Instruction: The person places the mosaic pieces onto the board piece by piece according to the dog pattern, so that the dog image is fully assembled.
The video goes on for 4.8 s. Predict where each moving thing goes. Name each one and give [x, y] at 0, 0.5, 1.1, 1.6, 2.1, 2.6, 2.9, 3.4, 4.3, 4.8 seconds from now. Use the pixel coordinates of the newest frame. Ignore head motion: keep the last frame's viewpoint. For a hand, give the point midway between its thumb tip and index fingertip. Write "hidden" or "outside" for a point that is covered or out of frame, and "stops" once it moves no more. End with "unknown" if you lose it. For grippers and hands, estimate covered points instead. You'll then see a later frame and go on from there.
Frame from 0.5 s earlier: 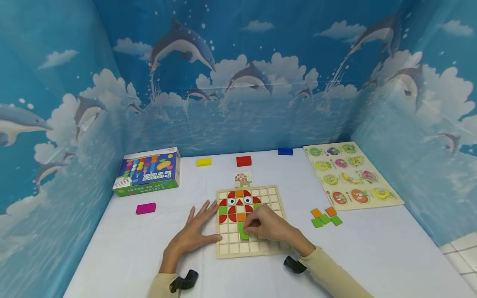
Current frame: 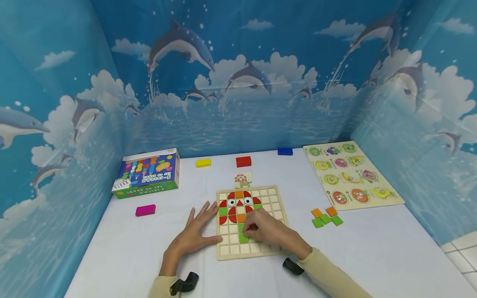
orange square tile: [317, 213] [317, 213] [317, 213] [316, 211] [315, 210] [315, 211] [312, 209] [277, 217] [253, 234] [253, 236]
right hand: [250, 236] [255, 227] [314, 206] [321, 212] [321, 213] [320, 212] [318, 207] [285, 215] [261, 233] [261, 234]

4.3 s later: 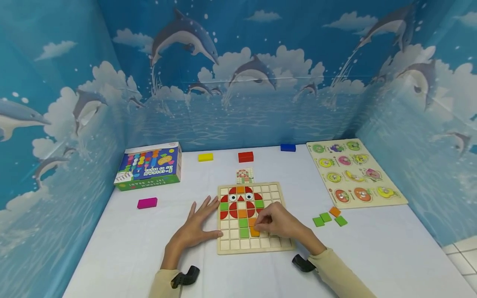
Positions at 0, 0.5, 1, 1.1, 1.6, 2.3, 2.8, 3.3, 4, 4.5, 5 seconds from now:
orange square tile: [335, 212] [335, 212] [335, 212] [335, 212] [335, 212] [335, 212] [335, 210] [334, 210] [327, 210] [297, 213] [265, 233]
right hand: [262, 230] [261, 231] [264, 231] [268, 229] [303, 214] [336, 210] [339, 213] [339, 213] [332, 206] [301, 210] [273, 229]

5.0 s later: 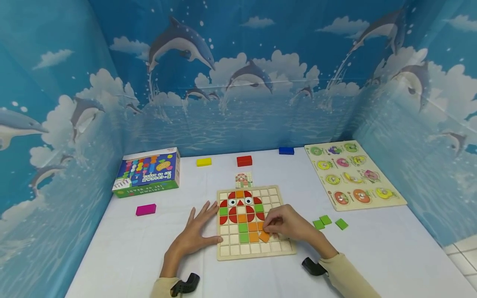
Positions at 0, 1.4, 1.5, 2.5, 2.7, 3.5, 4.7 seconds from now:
green square tile: [326, 220] [326, 220] [326, 220] [314, 215] [290, 224] [274, 235] [274, 236]
right hand: [272, 232] [309, 219] [320, 217] [319, 215] [297, 224] [278, 235] [326, 224]

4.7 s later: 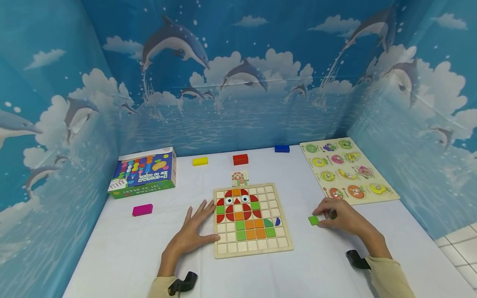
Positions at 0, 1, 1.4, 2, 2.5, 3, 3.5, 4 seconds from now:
green square tile: [314, 220] [256, 238] [242, 246] stops
green square tile: [337, 220] [337, 220] [337, 220] [337, 220] [337, 219] [337, 219] [315, 219] hidden
right hand: [322, 220] [265, 238] [250, 245] [260, 232] [323, 214] [346, 223] [324, 218] unknown

